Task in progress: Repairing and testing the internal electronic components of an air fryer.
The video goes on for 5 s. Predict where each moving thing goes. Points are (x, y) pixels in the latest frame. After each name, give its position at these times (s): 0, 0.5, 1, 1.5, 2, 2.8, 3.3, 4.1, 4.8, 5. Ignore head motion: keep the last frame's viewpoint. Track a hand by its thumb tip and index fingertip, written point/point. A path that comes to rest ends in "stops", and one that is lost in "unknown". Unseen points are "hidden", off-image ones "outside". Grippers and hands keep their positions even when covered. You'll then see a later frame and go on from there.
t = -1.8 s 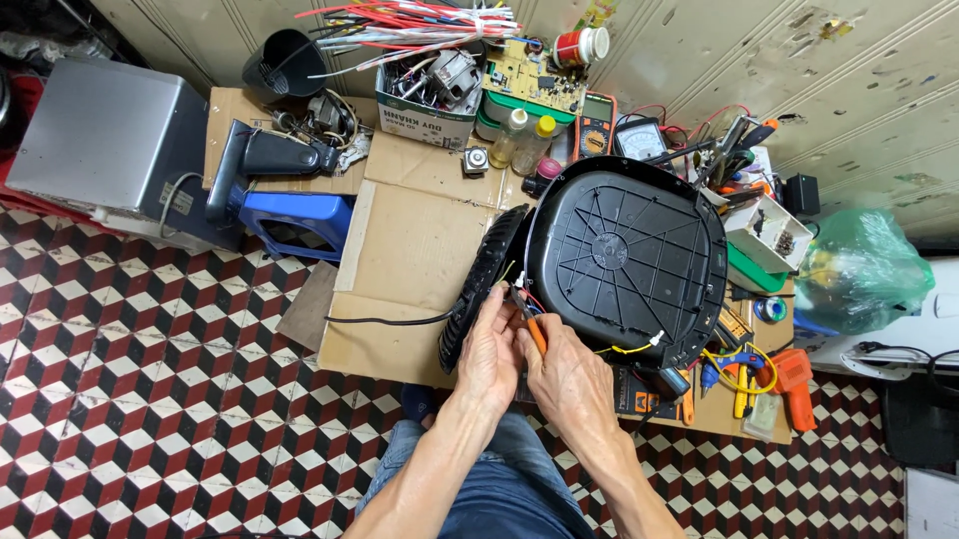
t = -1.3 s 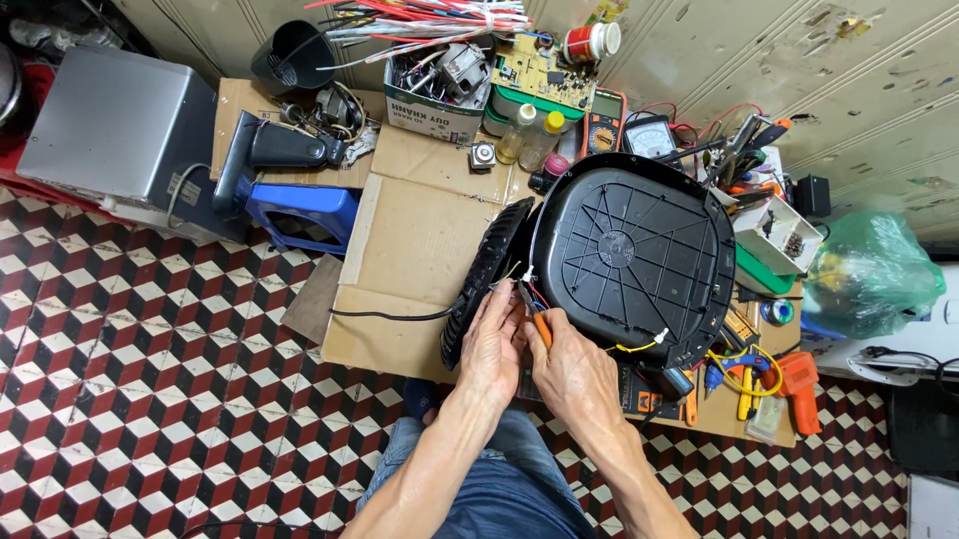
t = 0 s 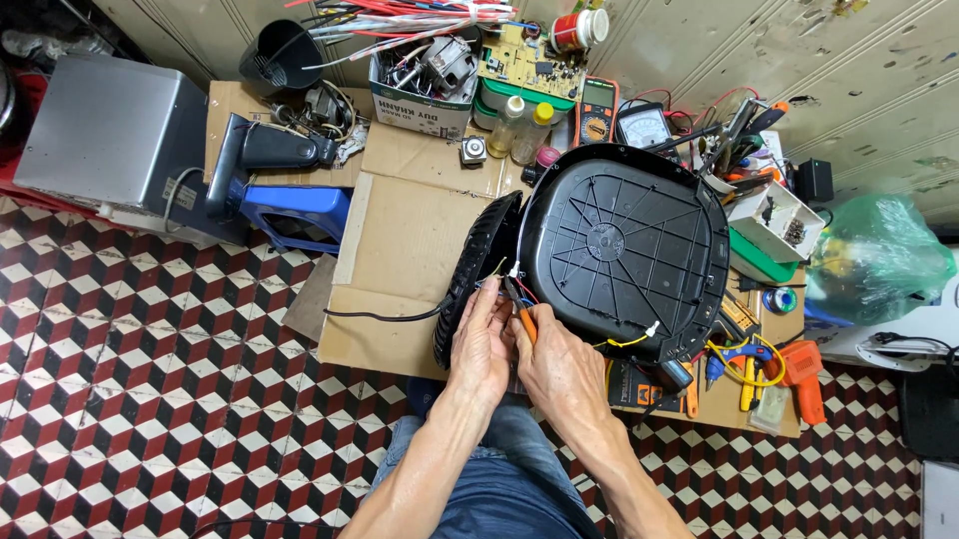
orange-handled cutting pliers: (524, 316) (530, 316) (531, 348) (523, 341) (525, 340) (631, 315) (655, 251) stops
black air fryer cover: (477, 271) (477, 272) (479, 271) (476, 272) (475, 273) (458, 270) (452, 279) (479, 283) (415, 289) (413, 287)
black power cord: (388, 317) (388, 318) (390, 316) (386, 316) (384, 318) (369, 305) (363, 319) (383, 301) (315, 296) (317, 289)
left hand: (490, 285)/(496, 282) (489, 285)/(496, 286) (491, 285)/(499, 285) (491, 285)/(497, 280) (491, 286)/(497, 281) (457, 278)/(464, 281) (437, 297)/(446, 294) (436, 280)/(442, 280) (379, 301)/(385, 305) (378, 301)/(386, 303)
right hand: (516, 323)/(531, 320) (524, 319)/(530, 320) (527, 357)/(528, 374) (518, 347)/(516, 341) (518, 344)/(519, 343) (602, 320)/(618, 334) (576, 308)/(581, 302) (471, 352)/(482, 319) (438, 363)/(438, 333) (443, 361)/(447, 333)

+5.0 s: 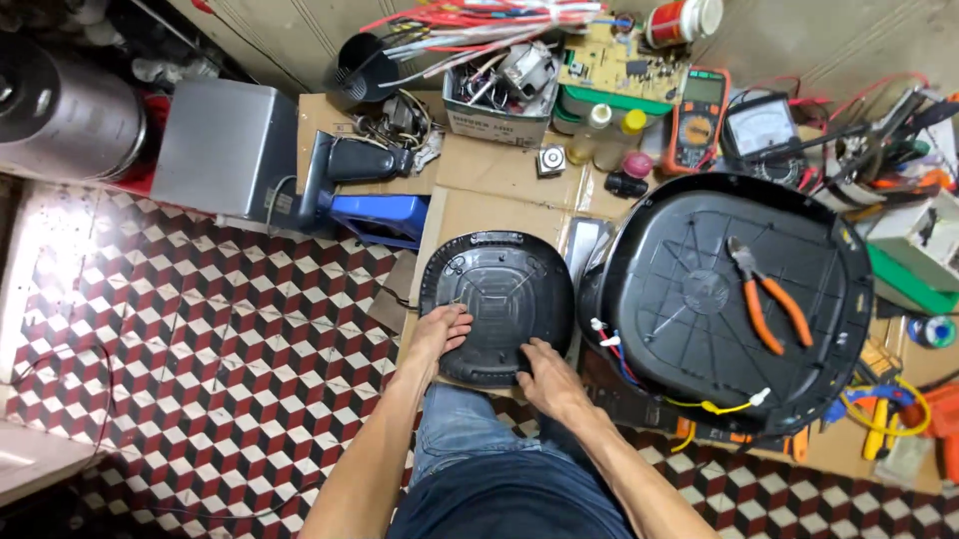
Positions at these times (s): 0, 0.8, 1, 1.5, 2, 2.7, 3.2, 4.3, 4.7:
black power cord: (402, 302) (408, 304) (408, 304) (408, 304) (408, 304) (408, 304) (408, 304) (408, 304) (380, 313)
yellow-handled wire stripper: hidden hidden hidden hidden hidden hidden hidden (611, 430) (520, 371)
orange and black cordless drill: (874, 364) (874, 364) (874, 364) (874, 364) (892, 344) (925, 350) (946, 349) (930, 364) (930, 364)
left hand: (458, 308)/(465, 309) (566, 347)/(569, 350) (651, 393)/(655, 393) (636, 400)/(632, 400) (780, 397)/(769, 390) (813, 334)/(797, 323) (818, 338)/(824, 341) (502, 390)/(502, 394) (456, 281)/(460, 277)
right hand: (523, 375)/(527, 345) (768, 457)/(736, 447) (813, 458)/(801, 451) (812, 441)/(833, 431) (846, 325)/(902, 300) (883, 344)/(923, 333) (899, 344)/(940, 339) (604, 443)/(590, 406) (509, 384)/(501, 376)

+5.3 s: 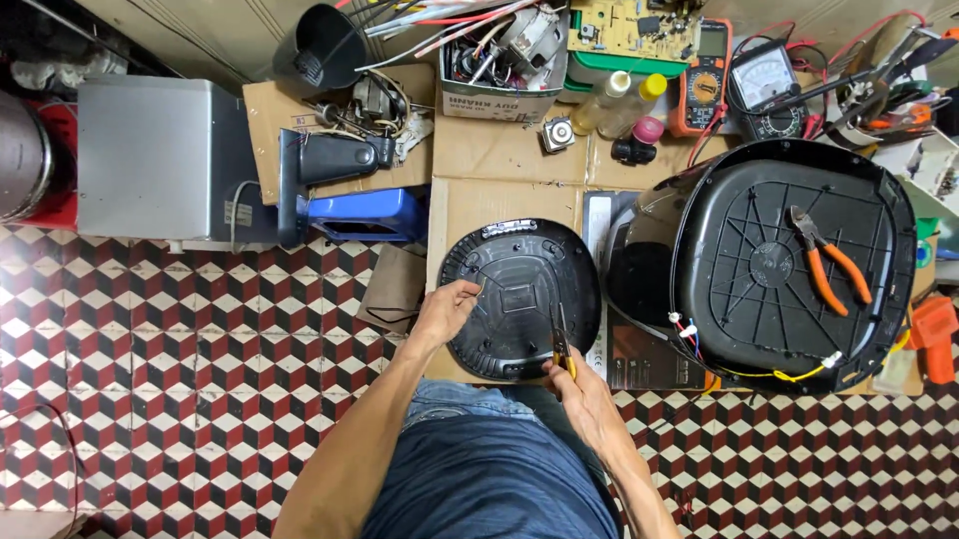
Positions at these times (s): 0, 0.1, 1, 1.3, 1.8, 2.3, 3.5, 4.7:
black power cord: (396, 317) (395, 319) (417, 321) (424, 316) (428, 324) (432, 332) (435, 331) (438, 326)
yellow-handled wire stripper: (562, 346) (558, 352) (515, 336) (511, 327) (543, 330) (547, 339) (538, 342) (571, 318)
left hand: (474, 299)/(476, 290) (477, 300)/(478, 290) (493, 311)/(493, 309) (492, 307)/(490, 306) (504, 304)/(504, 300) (506, 305)/(508, 304) (512, 313)/(512, 313) (511, 304)/(513, 303)
right hand: (557, 368)/(552, 358) (555, 373)/(548, 361) (522, 361)/(528, 331) (518, 347)/(523, 334) (546, 346)/(555, 328) (545, 356)/(563, 327) (538, 358)/(556, 327) (560, 319)/(556, 333)

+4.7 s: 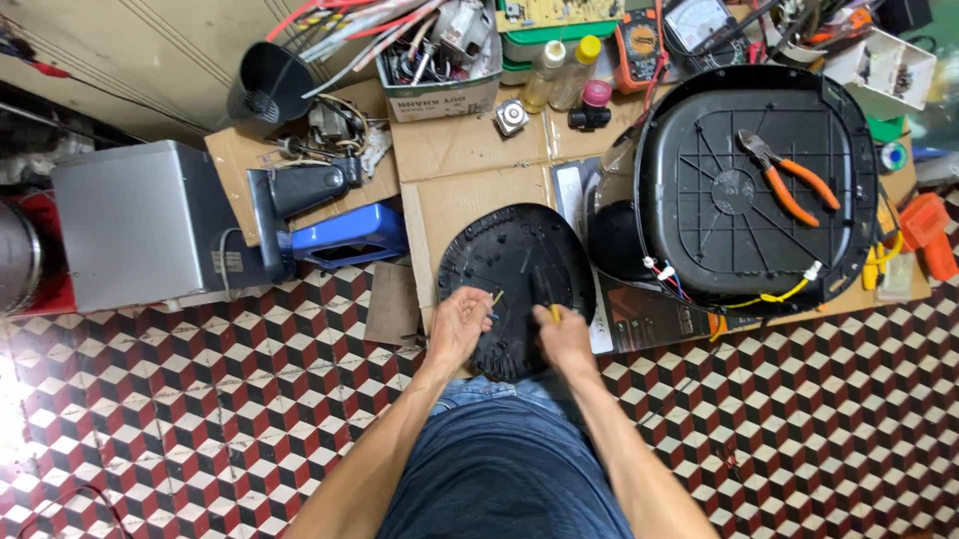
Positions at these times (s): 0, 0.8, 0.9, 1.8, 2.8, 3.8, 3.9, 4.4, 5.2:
black power cord: (417, 337) (413, 333) (413, 333) (414, 330) (414, 327) (412, 324) (410, 325) (404, 327) (387, 334)
yellow-handled wire stripper: (547, 304) (516, 282) (518, 279) (512, 322) (515, 324) (509, 315) (508, 317) (565, 295) (547, 293)
right hand: (536, 307)/(536, 322) (497, 304)/(503, 294) (497, 299)/(504, 291) (511, 338)/(528, 315) (509, 336)/(529, 319) (498, 321)/(506, 348) (495, 321)/(498, 346) (548, 300)/(546, 319) (480, 309)/(473, 302)

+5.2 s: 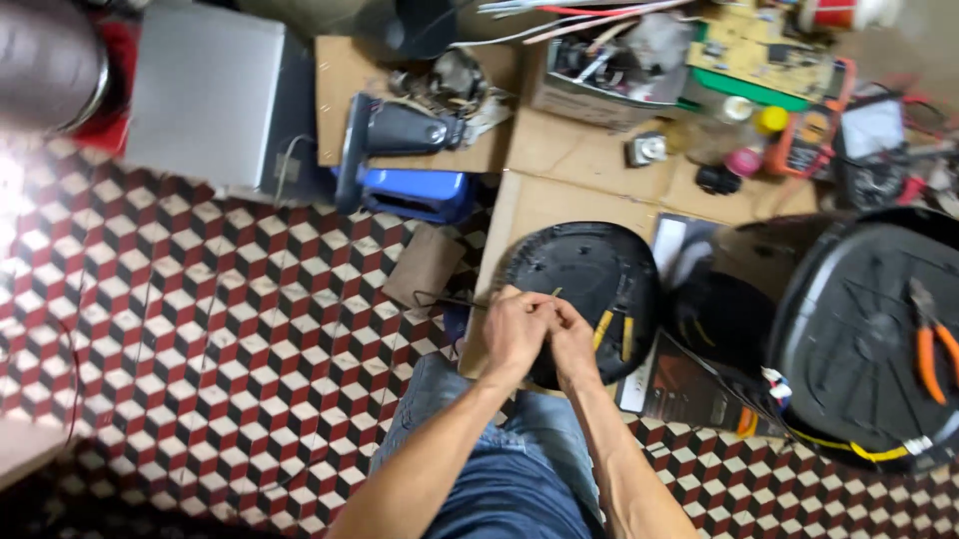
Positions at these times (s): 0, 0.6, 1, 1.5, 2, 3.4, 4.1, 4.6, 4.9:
black power cord: (447, 299) (451, 299) (490, 303) (505, 277) (537, 227) (590, 276) (830, 217) outside outside
orange digital multimeter: (811, 123) (811, 123) (811, 123) (811, 123) (811, 123) (855, 102) outside outside outside
left hand: (549, 305)/(545, 300) (413, 268)/(440, 274) (469, 295)/(488, 293) (468, 211)/(526, 243) (569, 108)/(573, 142) (627, 271)/(606, 255) (897, 233)/(839, 234) outside outside
right hand: (543, 310)/(538, 299) (528, 310)/(525, 319) (540, 300)/(552, 301) (542, 320)/(524, 296) (609, 421)/(604, 389) (852, 122)/(822, 153) outside outside outside

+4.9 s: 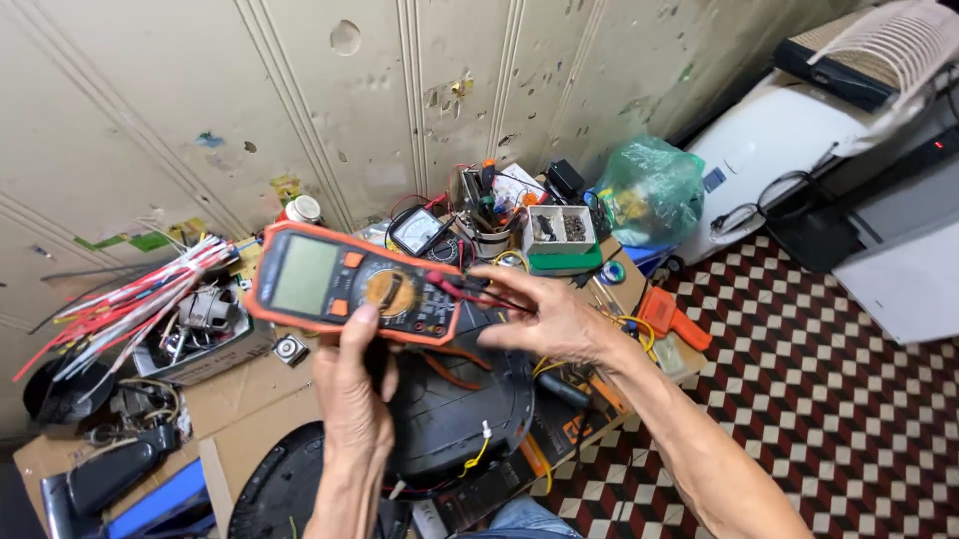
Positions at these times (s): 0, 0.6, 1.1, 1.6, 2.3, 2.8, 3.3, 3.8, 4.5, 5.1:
black power cord: (378, 367) (402, 361) (364, 507) outside outside outside outside outside outside outside
orange digital multimeter: (357, 287) (374, 290) (256, 345) (207, 382) (223, 490) (240, 491) (237, 474) (229, 505) (219, 522) (234, 523)
red and black test leads: (494, 296) (505, 245) (529, 210) (490, 390) outside outside outside outside outside outside
left hand: (372, 310)/(378, 299) (377, 307)/(393, 301) (248, 368)/(265, 342) (195, 401)/(231, 388) (231, 505)/(250, 468) (232, 492)/(262, 483) (227, 487)/(258, 473) (220, 489)/(254, 489) (217, 506)/(238, 522) (236, 508)/(244, 531)
right hand: (488, 345)/(476, 270) (540, 178)/(521, 183) outside (577, 313)/(554, 296) (237, 537)/(248, 497) (243, 520)/(253, 502) (252, 493)/(272, 494) (235, 532)/(229, 514) outside/(204, 537) outside

